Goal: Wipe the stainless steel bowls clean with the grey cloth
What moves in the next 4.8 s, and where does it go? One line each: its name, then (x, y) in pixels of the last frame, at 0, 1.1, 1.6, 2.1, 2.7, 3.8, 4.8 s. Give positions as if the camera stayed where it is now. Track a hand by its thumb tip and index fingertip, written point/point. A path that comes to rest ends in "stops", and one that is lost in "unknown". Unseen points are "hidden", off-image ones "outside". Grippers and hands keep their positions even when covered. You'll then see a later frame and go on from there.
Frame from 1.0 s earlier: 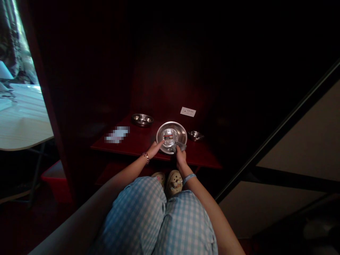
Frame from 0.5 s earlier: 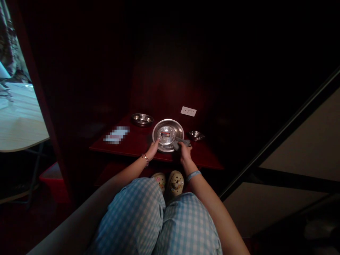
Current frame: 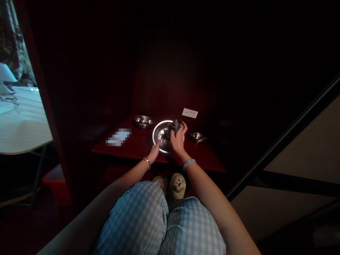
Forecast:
grey cloth: (175, 128) (167, 144) (163, 143) (162, 143) (176, 138) (165, 146) (161, 146)
right hand: (174, 130)/(179, 123) (169, 144)/(168, 133) (161, 151)/(161, 142) (160, 151)/(161, 148) (170, 148)/(172, 137) (165, 151)/(167, 151) (161, 149)/(155, 143)

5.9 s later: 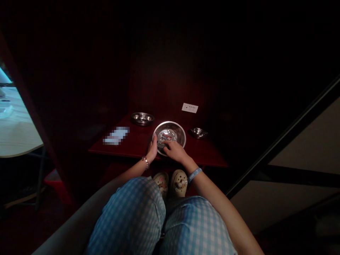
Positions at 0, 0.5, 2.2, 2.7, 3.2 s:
grey cloth: (162, 144) (160, 144) (175, 138) (173, 134) (183, 128)
right hand: (165, 147)/(161, 143) (164, 146)/(160, 142) (172, 144)/(171, 141) (177, 133)/(175, 131) (192, 130)/(190, 126)

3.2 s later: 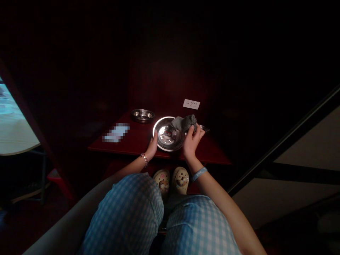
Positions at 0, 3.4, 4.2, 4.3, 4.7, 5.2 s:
grey cloth: (184, 124) (168, 139) (168, 141) (168, 142) (169, 140) (162, 139)
right hand: (193, 126)/(191, 123) (171, 140)/(172, 134) (171, 144)/(172, 143) (171, 143)/(173, 143) (174, 138)/(174, 140) (165, 144)/(164, 140)

